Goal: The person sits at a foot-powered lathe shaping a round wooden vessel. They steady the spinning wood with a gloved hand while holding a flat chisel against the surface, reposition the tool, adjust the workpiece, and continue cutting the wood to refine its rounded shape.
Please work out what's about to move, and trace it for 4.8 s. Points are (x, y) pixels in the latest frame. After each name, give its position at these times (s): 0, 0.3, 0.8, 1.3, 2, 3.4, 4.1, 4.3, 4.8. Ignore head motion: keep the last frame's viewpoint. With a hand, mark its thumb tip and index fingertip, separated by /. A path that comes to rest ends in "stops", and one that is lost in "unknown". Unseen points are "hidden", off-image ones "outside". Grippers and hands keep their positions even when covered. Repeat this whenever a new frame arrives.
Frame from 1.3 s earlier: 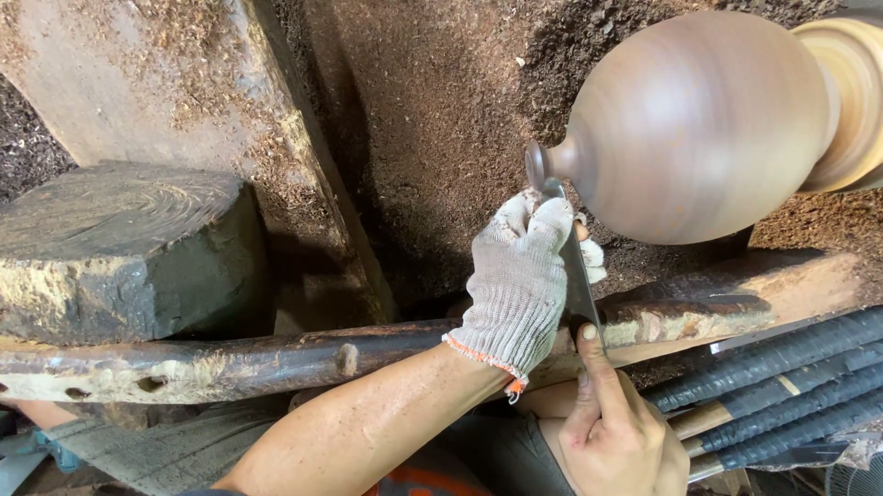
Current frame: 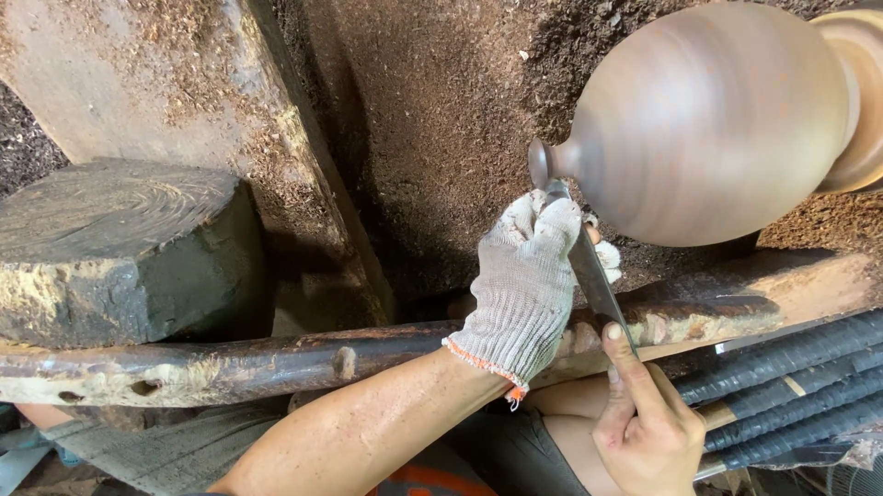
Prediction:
flat steel chisel with wooden handle: (604, 300) (603, 300) (601, 301) (602, 302) (585, 322) (559, 348) (577, 348) (582, 329) (573, 324)
left hand: (570, 206)/(582, 208) (568, 206)/(578, 208) (566, 202)/(579, 201) (572, 204)/(582, 210) (573, 202)/(585, 217) (591, 215)/(592, 221) (582, 247)/(588, 231) (574, 215)/(578, 200) (575, 201)/(584, 195)
right hand: (619, 370)/(618, 325) (618, 368)/(617, 325) (612, 367)/(614, 326) (613, 369)/(615, 327) (576, 393)/(590, 344) (563, 411)/(574, 348) (572, 434)/(583, 375) (583, 402)/(592, 346) (567, 395)/(585, 336)

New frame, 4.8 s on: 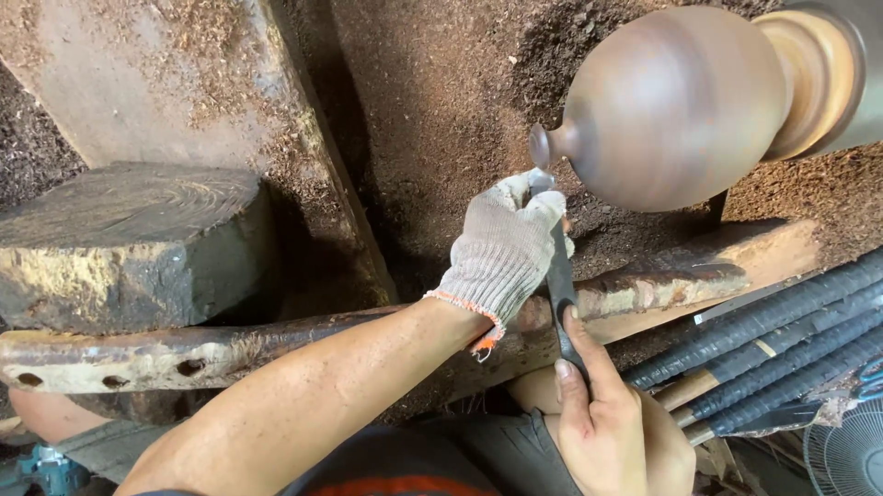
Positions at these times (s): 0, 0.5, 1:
flat steel chisel with wooden handle: (563, 300) (587, 342) (737, 478)
left hand: (558, 192)/(565, 188) (533, 118)/(541, 129) (595, 59)/(584, 90)
right hand: (562, 366)/(573, 312) (585, 415)/(604, 370) (723, 483)/(746, 464)

